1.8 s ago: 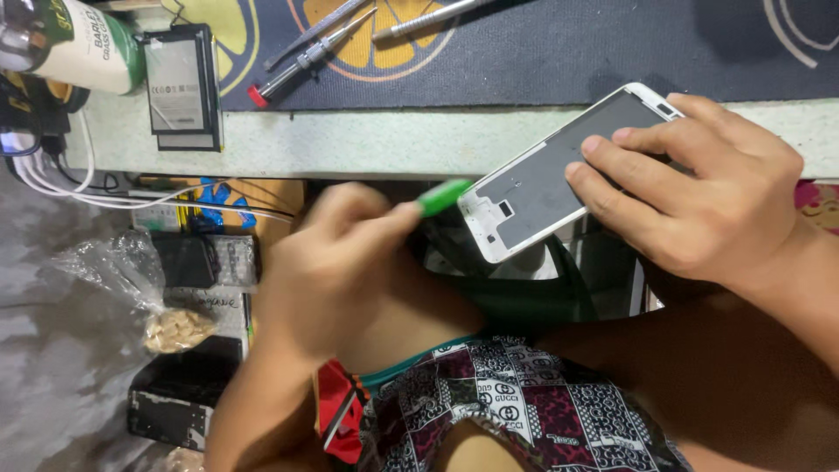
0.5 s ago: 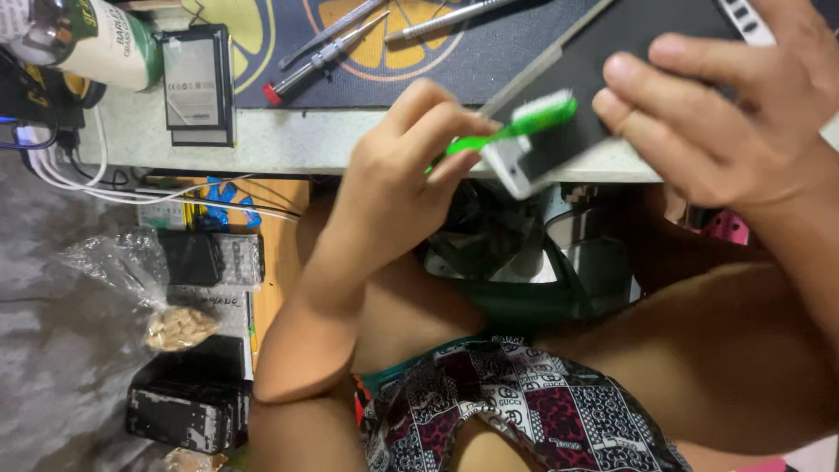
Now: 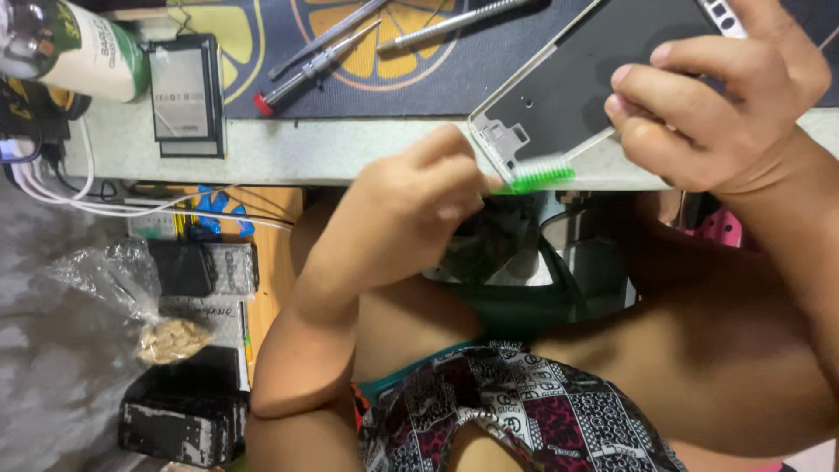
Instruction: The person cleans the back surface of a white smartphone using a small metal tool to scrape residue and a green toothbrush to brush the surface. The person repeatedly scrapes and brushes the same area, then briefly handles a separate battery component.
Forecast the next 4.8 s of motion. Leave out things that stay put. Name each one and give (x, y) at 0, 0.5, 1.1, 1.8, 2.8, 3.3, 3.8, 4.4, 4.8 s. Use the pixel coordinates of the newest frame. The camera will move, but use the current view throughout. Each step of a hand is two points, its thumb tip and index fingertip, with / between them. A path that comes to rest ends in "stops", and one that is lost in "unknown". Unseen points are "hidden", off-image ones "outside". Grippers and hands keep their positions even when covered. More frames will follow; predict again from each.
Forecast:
white smartphone frame with dark panel: (603, 81) (611, 75) (616, 70) (591, 115) (511, 30) (510, 26) (515, 26) (527, 0) (487, 4)
green toothbrush: (505, 186) (488, 205) (484, 190) (471, 47) stops
left hand: (482, 182)/(505, 170) (449, 214)/(452, 207) (450, 212)/(466, 194) (498, 48)/(519, 7) (406, 62)/(376, 39) (414, 61)/(382, 38) (413, 57)/(387, 25) (436, 71)/(407, 43) (368, 52)/(334, 34)
right hand: (615, 89)/(643, 103) (619, 91)/(650, 118) (627, 83)/(662, 112) (644, 116)/(645, 85) outside outside outside (592, 22)/(551, 21) outside

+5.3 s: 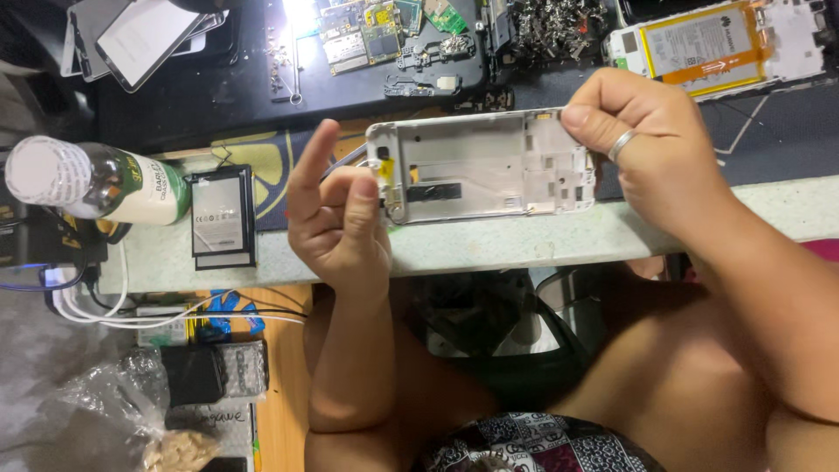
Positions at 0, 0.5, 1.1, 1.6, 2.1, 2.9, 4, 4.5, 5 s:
white smartphone frame with dark panel: (480, 167) (501, 190) (514, 258) (550, 186) (514, 173) (665, 181) (721, 162) stops
green toothbrush: (456, 181) (456, 181) (456, 181) (456, 181) (456, 181) (456, 181) (456, 181) (482, 172) (430, 159)
opened phone with yellow-edged battery: (718, 50) (718, 50) (718, 50) (718, 50) (718, 50) (718, 50) (718, 50) (718, 50) (699, 70)
left hand: (366, 181)/(321, 136) (400, 192)/(365, 152) (385, 178)/(378, 163) (495, 250)/(474, 194) (474, 250)/(374, 181) (435, 200)/(425, 201) (483, 200)/(462, 201) (470, 199)/(474, 184) (421, 177)/(424, 161)
right hand: (567, 114)/(576, 141) (486, 233)/(492, 150) (517, 301)/(480, 248) (533, 238)/(519, 171) (540, 225)/(547, 111) (731, 173)/(732, 112) (733, 164)/(758, 108) (644, 140)/(665, 51) (677, 126)/(662, 61)

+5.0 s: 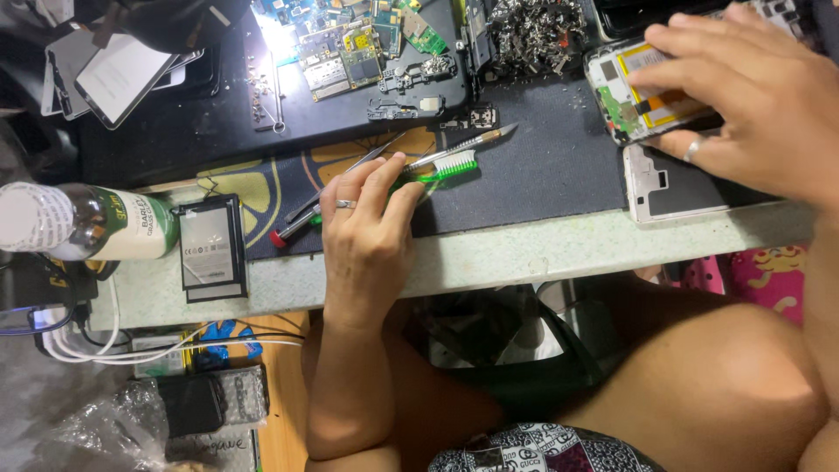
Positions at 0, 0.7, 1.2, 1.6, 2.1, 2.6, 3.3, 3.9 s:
opened phone with yellow-edged battery: (682, 81) (528, 212) (504, 209) stops
left hand: (412, 198)/(414, 182) (386, 194)/(392, 193) (385, 202)/(397, 199) (386, 198)/(399, 194) (422, 212)/(431, 194) (423, 214)/(436, 187) stops
right hand: (663, 135)/(645, 74) (496, 267)/(468, 225) (603, 211)/(600, 176) (602, 226)/(610, 186) (552, 185)/(545, 178) (528, 189)/(538, 181) (536, 198)/(528, 180) (573, 184)/(549, 160)

